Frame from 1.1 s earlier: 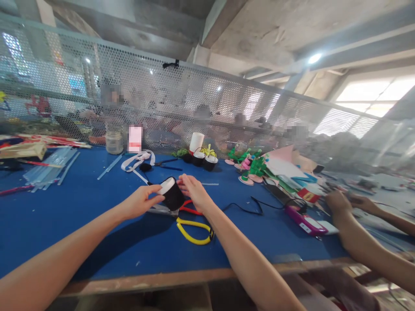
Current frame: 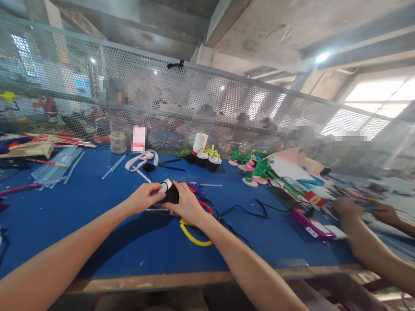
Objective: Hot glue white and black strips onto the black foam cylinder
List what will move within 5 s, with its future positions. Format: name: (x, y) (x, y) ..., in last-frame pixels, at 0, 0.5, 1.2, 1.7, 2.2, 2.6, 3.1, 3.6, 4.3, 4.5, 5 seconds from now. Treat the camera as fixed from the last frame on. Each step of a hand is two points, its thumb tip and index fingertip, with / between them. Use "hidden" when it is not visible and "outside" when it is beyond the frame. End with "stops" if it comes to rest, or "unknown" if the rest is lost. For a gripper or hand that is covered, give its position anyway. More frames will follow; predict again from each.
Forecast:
black foam cylinder with white top: (170, 192) (177, 199) (180, 205) (176, 229) (164, 187) stops
blue hot glue gun: (196, 188) (196, 188) (196, 188) (196, 188) (188, 188) (194, 169) (183, 181) (177, 188) (178, 189) (181, 187) (181, 187)
thin black strip: (167, 184) (171, 194) (179, 194) (166, 188) (156, 180) (158, 183) stops
left hand: (166, 194)/(162, 199) (173, 210)/(177, 213) (173, 212)/(175, 219) (169, 220)/(164, 221) (161, 188)/(160, 191) (161, 190)/(157, 195) stops
right hand: (163, 203)/(168, 181) (180, 183)/(165, 186) (197, 161)/(179, 172) (167, 144)/(164, 152) (195, 192)/(194, 194) (196, 182)/(198, 174) (185, 185)/(184, 189) (183, 193)/(185, 197) stops

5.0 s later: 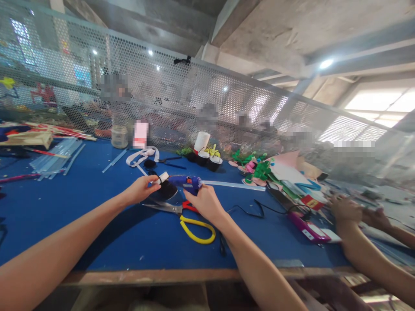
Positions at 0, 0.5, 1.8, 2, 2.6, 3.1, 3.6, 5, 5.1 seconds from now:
black foam cylinder with white top: (166, 187) (166, 187) (166, 187) (167, 188) (166, 187) (165, 186) (166, 187) (173, 192) (173, 194)
blue hot glue gun: (188, 182) (187, 184) (187, 184) (193, 180) (192, 178) (186, 184) (191, 178) (204, 187) (204, 187)
thin black strip: (160, 179) (159, 179) (159, 179) (159, 180) (157, 178) (157, 178) (158, 179) (168, 185) (169, 185)
left hand: (160, 185)/(158, 189) (160, 185)/(158, 189) (161, 186)/(160, 188) (160, 187)/(161, 188) (160, 186)/(160, 188) (160, 186)/(159, 188) (161, 187)/(162, 187) (166, 195)/(174, 192) (167, 196)/(177, 190)
right hand: (186, 190)/(187, 195) (185, 190)/(187, 196) (185, 191)/(188, 196) (187, 187)/(191, 195) (188, 187)/(191, 195) (184, 190)/(185, 196) (187, 185)/(189, 191) (176, 182)/(172, 186) (173, 184)/(169, 187)

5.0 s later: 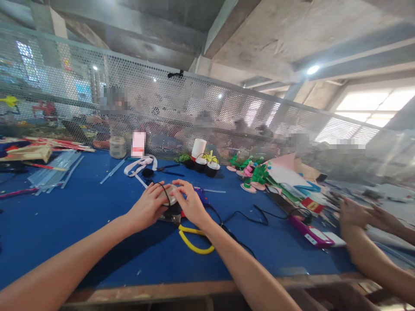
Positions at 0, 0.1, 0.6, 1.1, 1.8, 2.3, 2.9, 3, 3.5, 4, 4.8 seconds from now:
black foam cylinder with white top: (171, 201) (171, 203) (171, 201) (174, 203) (176, 203) (172, 202) (174, 202) (174, 200) (168, 196) (165, 193) (165, 195)
blue hot glue gun: (200, 195) (200, 195) (200, 195) (200, 195) (200, 195) (200, 195) (200, 195) (200, 195) (195, 187) (189, 185) (184, 191)
thin black strip: (166, 194) (167, 194) (173, 184) (177, 184) (179, 185) (173, 189) (169, 192) (169, 191) (163, 189) (160, 186) (159, 187)
left hand: (164, 205)/(173, 200) (165, 205)/(175, 199) (165, 200)/(167, 199) (168, 202)/(166, 203) (169, 204)/(169, 205) (173, 202)/(171, 202) (170, 199)/(168, 203) (168, 198)/(167, 202) (163, 196)/(160, 199) (160, 193)/(156, 198) (160, 193)/(156, 198)
right hand: (174, 191)/(169, 195) (170, 192)/(167, 196) (180, 188)/(179, 191) (181, 186)/(180, 189) (182, 186)/(182, 191) (176, 192)/(175, 193) (185, 184)/(182, 183) (195, 182)/(193, 180) (198, 192)/(199, 189) (185, 194)/(184, 194) (183, 198)/(185, 201)

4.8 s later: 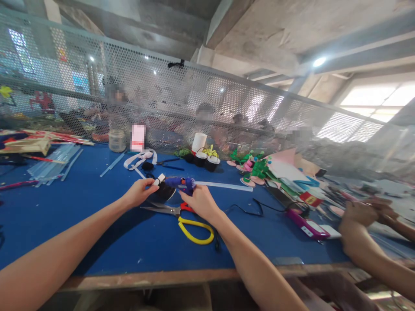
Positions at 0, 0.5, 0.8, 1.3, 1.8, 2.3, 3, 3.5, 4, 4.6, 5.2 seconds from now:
black foam cylinder with white top: (164, 188) (163, 188) (164, 188) (164, 188) (164, 188) (164, 189) (165, 189) (164, 188) (165, 189) (166, 189) (170, 197)
blue hot glue gun: (183, 184) (183, 184) (184, 182) (182, 184) (182, 185) (183, 184) (187, 179) (180, 186) (188, 179) (195, 176) (198, 186)
thin black strip: (159, 180) (159, 180) (158, 180) (158, 180) (158, 181) (158, 181) (157, 181) (157, 181) (157, 181) (158, 182) (168, 181)
left hand: (159, 186)/(156, 191) (159, 186)/(155, 191) (158, 186)/(156, 191) (159, 186)/(158, 190) (158, 187)/(156, 191) (158, 188)/(157, 191) (158, 188)/(158, 190) (157, 188)/(155, 192) (158, 189)/(159, 190) (159, 189)/(157, 195) (165, 198)/(174, 194)
right hand: (182, 190)/(184, 194) (182, 191)/(183, 194) (183, 190)/(186, 195) (183, 191)/(184, 195) (183, 192)/(186, 198) (184, 191)/(187, 197) (186, 188)/(190, 195) (182, 194)/(186, 200) (185, 187)/(189, 195) (194, 178)/(195, 187) (166, 189)/(167, 194)

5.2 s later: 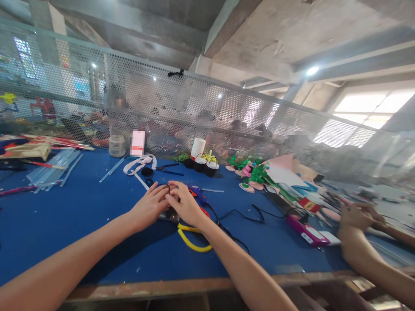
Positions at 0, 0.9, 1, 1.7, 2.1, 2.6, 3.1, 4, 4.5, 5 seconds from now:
black foam cylinder with white top: (170, 203) (176, 201) (176, 204) (175, 202) (170, 203) (170, 203) (176, 201) (190, 233) (186, 229) (168, 194)
thin black strip: (169, 187) (178, 186) (178, 187) (178, 187) (174, 188) (172, 189) (175, 190) (186, 209) (164, 201) (159, 191)
left hand: (165, 204)/(174, 200) (167, 202)/(169, 205) (167, 203)/(169, 206) (169, 207)/(173, 199) (172, 200)/(175, 204) (173, 205)/(171, 208) (170, 204)/(170, 208) (185, 240)/(183, 244) (180, 231)/(180, 236) (166, 198)/(165, 200)
right hand: (166, 195)/(167, 200) (181, 184)/(181, 186) (180, 185)/(181, 187) (182, 185)/(182, 191) (176, 192)/(174, 192) (175, 192)/(174, 194) (199, 183)/(200, 184) (184, 170)/(169, 180) (152, 165)/(152, 173) unknown

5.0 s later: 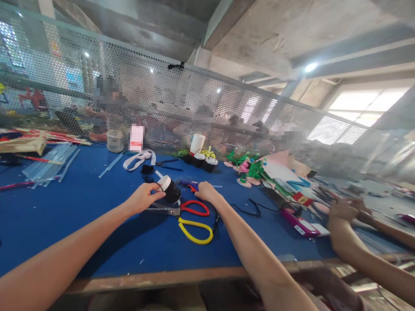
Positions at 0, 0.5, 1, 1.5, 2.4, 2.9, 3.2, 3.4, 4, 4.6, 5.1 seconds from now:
blue hot glue gun: hidden (199, 170) (189, 189) (184, 193) (184, 194) (186, 193) (186, 193) (185, 193) (184, 194) (192, 190) (192, 189)
left hand: (167, 193)/(166, 195) (166, 194)/(159, 199) (165, 191)/(154, 196) (163, 191)/(155, 196) (163, 192)/(156, 196) (163, 193)/(162, 194) stops

